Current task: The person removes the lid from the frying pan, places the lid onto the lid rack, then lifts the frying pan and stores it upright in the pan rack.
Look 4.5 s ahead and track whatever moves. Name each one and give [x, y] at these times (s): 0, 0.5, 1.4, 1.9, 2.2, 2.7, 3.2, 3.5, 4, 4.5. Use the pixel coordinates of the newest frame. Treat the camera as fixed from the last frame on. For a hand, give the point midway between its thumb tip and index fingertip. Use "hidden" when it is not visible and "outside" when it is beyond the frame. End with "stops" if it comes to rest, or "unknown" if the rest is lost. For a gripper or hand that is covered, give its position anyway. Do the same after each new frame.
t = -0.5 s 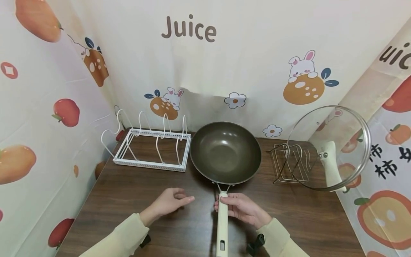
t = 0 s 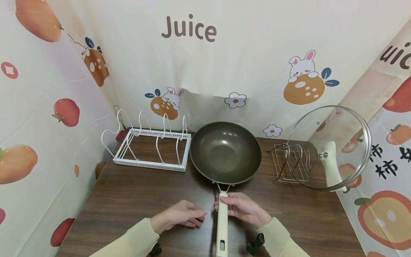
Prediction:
cream frying pan with dark interior: [225, 153] [225, 153] [225, 153] [226, 153] [225, 152] [226, 146] [228, 141] [228, 136] [227, 127] [223, 119]
left hand: [206, 216] [217, 228] [225, 232] [227, 233] [227, 235] [227, 231] [229, 231] [230, 230] [227, 228] [226, 217]
right hand: [218, 201] [218, 201] [217, 200] [217, 200] [217, 200] [218, 195] [219, 195] [219, 193] [217, 189] [215, 185]

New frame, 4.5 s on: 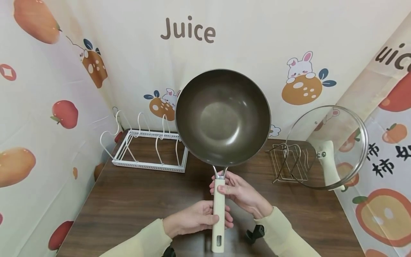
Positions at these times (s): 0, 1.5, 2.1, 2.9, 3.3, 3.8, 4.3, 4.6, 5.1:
cream frying pan with dark interior: [223, 119] [207, 115] [198, 111] [177, 105] [164, 101] [154, 100] [150, 103] [151, 106] [157, 109]
left hand: [226, 217] [214, 210] [208, 209] [190, 209] [180, 208] [172, 207] [169, 204] [171, 204] [176, 203]
right hand: [215, 186] [202, 182] [192, 181] [173, 179] [162, 179] [153, 179] [150, 179] [153, 180] [158, 179]

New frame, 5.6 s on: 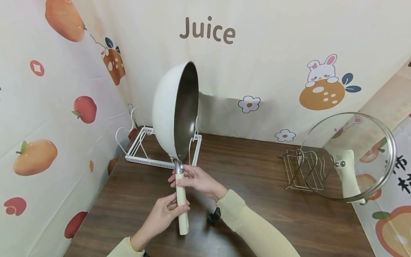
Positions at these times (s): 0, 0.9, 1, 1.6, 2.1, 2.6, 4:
cream frying pan with dark interior: [175, 113] [182, 121] [182, 122] [183, 125] [184, 127] [185, 129] [187, 133]
left hand: [188, 206] [188, 207] [188, 208] [188, 211] [187, 209] [187, 209] [180, 188]
right hand: [173, 181] [176, 185] [175, 186] [176, 188] [175, 188] [176, 188] [196, 177]

